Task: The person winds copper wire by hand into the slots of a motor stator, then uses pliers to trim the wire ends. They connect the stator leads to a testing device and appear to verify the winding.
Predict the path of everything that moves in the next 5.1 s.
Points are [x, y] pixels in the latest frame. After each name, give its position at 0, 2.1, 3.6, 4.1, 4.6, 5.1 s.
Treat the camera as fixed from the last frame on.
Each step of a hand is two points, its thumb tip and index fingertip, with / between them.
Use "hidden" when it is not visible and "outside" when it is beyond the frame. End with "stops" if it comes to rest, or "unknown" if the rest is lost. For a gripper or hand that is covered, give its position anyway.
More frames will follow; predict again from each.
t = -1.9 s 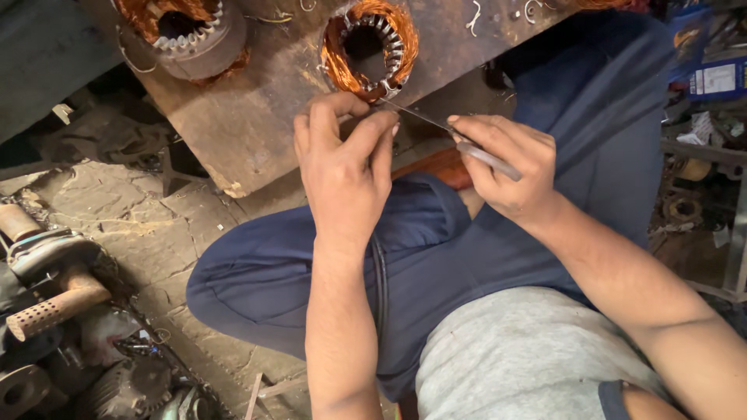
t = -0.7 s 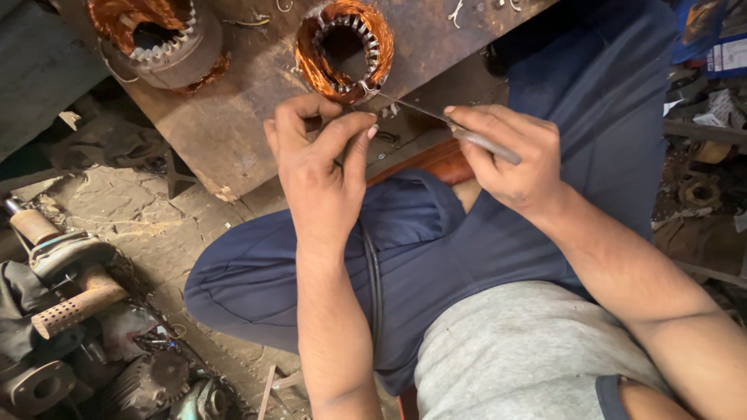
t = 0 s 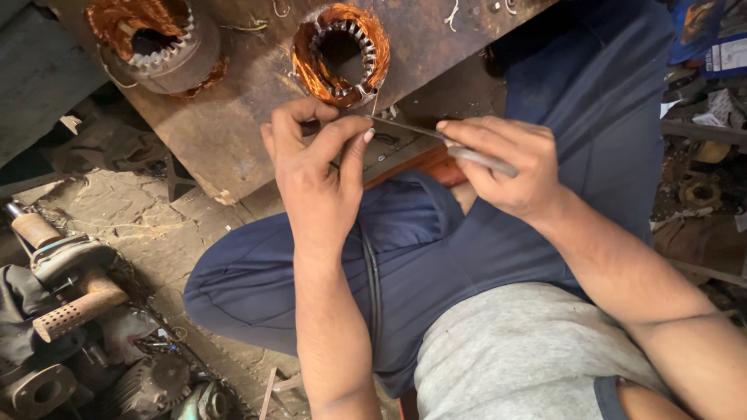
large metal scissors: [449, 142] [423, 19] outside outside outside [566, 57]
left hand: [367, 134]/[363, 121] [391, 270]/[346, 255] outside [159, 41]/[143, 19] [137, 63]/[98, 37] [229, 73]/[224, 59]
right hand: [457, 144]/[446, 126] [497, 9]/outside outside outside outside [585, 36]/outside

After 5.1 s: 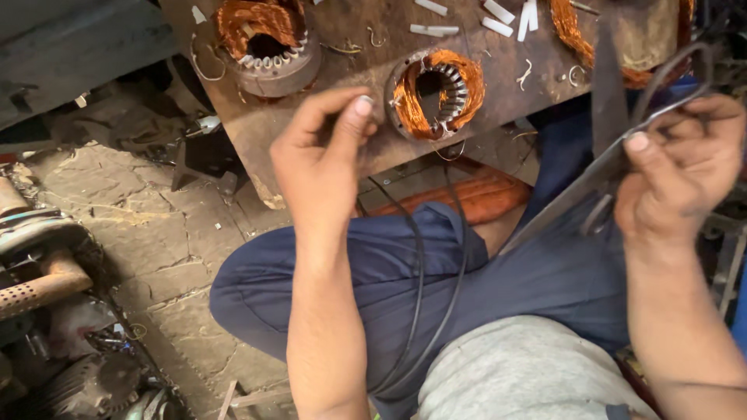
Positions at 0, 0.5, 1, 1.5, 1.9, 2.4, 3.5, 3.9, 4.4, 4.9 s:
copper-wound motor stator: [435, 96] [435, 96] [438, 94] [453, 115] [454, 159] [433, 142] [408, 142] [423, 146] [443, 175] [436, 180]
large metal scissors: [613, 152] [568, 66] [522, 52] [517, 39] stops
left hand: [365, 106]/[363, 93] [428, 156]/[382, 52] [448, 147]/[410, 42] [476, 185]/[418, 71] [480, 261]/[434, 99] [385, 252]/[439, 102] [400, 240]/[416, 102] [478, 218]/[371, 99] [495, 224]/[366, 125] [493, 221]/[354, 135]
right hand: [632, 141]/[686, 116] [591, 29]/outside [536, 31]/[555, 4] [546, 89]/[557, 71] [456, 200]/[459, 176] [454, 189]/[453, 177] [485, 275]/[480, 252] [457, 206]/[460, 198] [427, 194]/[419, 171] [417, 201]/[413, 173]

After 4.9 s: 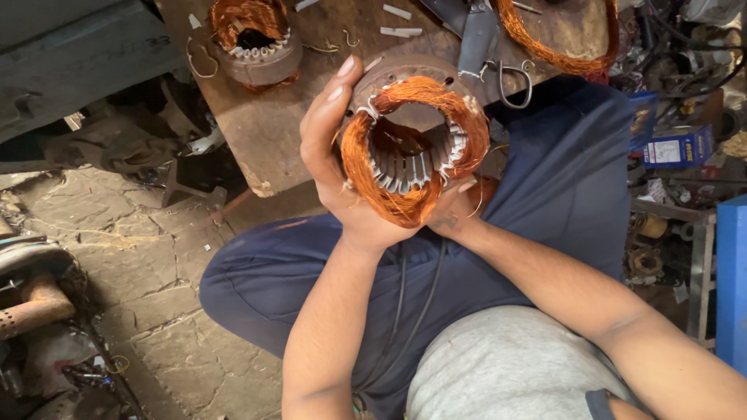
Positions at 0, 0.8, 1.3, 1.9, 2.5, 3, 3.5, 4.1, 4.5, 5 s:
copper-wound motor stator: [414, 140] [377, 136] [394, 160] [425, 169] [435, 160] [438, 144] [443, 144] stops
left hand: [468, 179]/[340, 100] [305, 190]/[374, 110] [307, 194]/[386, 106] [341, 195]/[416, 125] [372, 203]/[418, 114] [467, 214]/[393, 90] [480, 201]/[384, 98] [481, 200]/[386, 99] [479, 198]/[385, 95] [486, 194]/[386, 94]
right hand: [404, 199]/[398, 173] [402, 194]/[405, 177] [443, 185]/[444, 166] [520, 181]/[481, 176] [504, 201]/[531, 187] [545, 208]/[563, 201] [563, 193]/[583, 193] [577, 200]/[602, 195] [584, 206]/[610, 201] [602, 207]/[627, 203]

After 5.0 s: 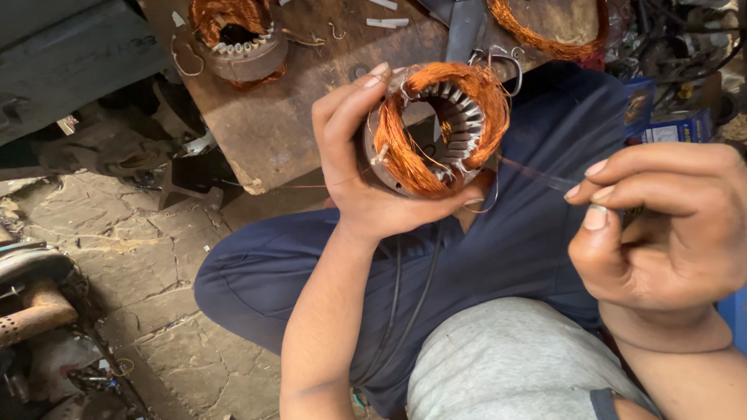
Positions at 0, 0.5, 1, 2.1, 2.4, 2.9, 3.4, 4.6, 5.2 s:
copper-wound motor stator: [438, 131] [432, 133] [448, 144] [438, 118] [436, 106] [405, 98] [403, 99] [417, 103] [417, 102]
left hand: [479, 185]/[373, 85] [478, 179]/[362, 95] [487, 184]/[380, 105] [473, 141]/[396, 94] [464, 131]/[383, 78] [462, 130]/[348, 72] [462, 134]/[346, 74] [461, 117]/[354, 78] [456, 115]/[355, 78]
right hand: [597, 193]/[622, 189] [469, 255]/[491, 211] [448, 227]/[470, 183] [457, 202]/[490, 157] [479, 168]/[488, 152] [490, 136]/[504, 128] [483, 130]/[493, 113] [489, 146]/[498, 139] [506, 163]/[513, 156]

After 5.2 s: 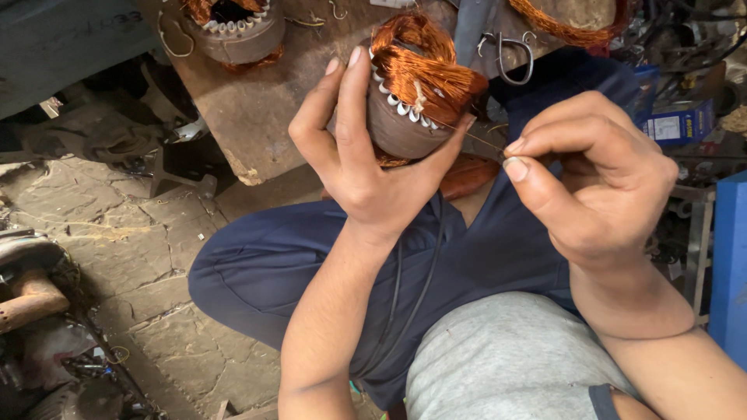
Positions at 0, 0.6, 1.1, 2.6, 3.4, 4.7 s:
copper-wound motor stator: [423, 89] [418, 86] [442, 87] [483, 121] [486, 129] [504, 188]
left hand: [463, 104]/[357, 62] [416, 110]/[380, 67] [448, 114]/[382, 63] [510, 188]/[409, 50] [505, 207]/[412, 54] [456, 226]/[477, 67]
right hand: [516, 156]/[524, 148] [545, 168]/[548, 162] [556, 174]/[558, 164] [581, 131]/[611, 99] outside [568, 143]/[550, 127]

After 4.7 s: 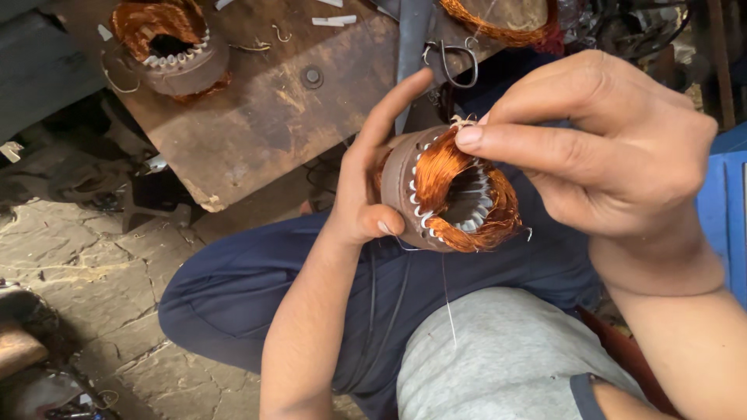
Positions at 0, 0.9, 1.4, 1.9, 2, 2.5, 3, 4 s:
copper-wound motor stator: [449, 189] [448, 192] [434, 174] [409, 156] [408, 154] [396, 132] [368, 107] [331, 98]
left hand: [398, 232]/[416, 75] [396, 227]/[418, 78] [380, 208]/[411, 85] [361, 192]/[381, 76] [359, 193]/[379, 75] [349, 180]/[359, 71] [366, 175]/[326, 69] [345, 157]/[294, 59]
right hand: [490, 141]/[467, 129] [486, 137]/[468, 136] [563, 77]/[554, 80] [603, 66]/[579, 64] [627, 63]/[602, 56] [621, 127]/[613, 109] [423, 136]/[417, 98] [391, 133]/[384, 97]

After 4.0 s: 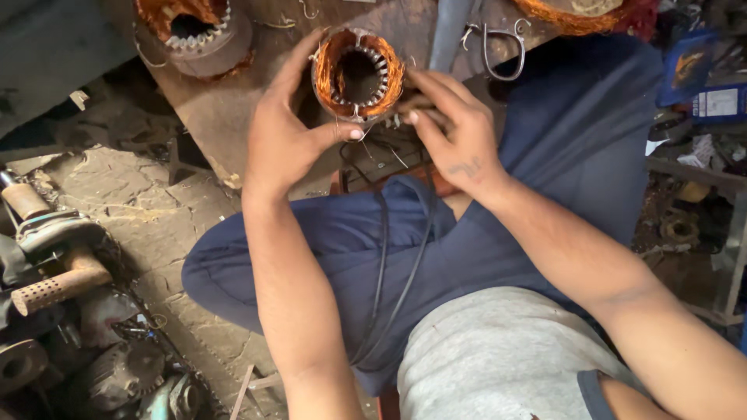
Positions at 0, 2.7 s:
copper-wound motor stator: [358, 75] [324, 56]
black cable: [397, 268] [336, 318]
left hand: [364, 141]/[316, 33] outside/[248, 402]

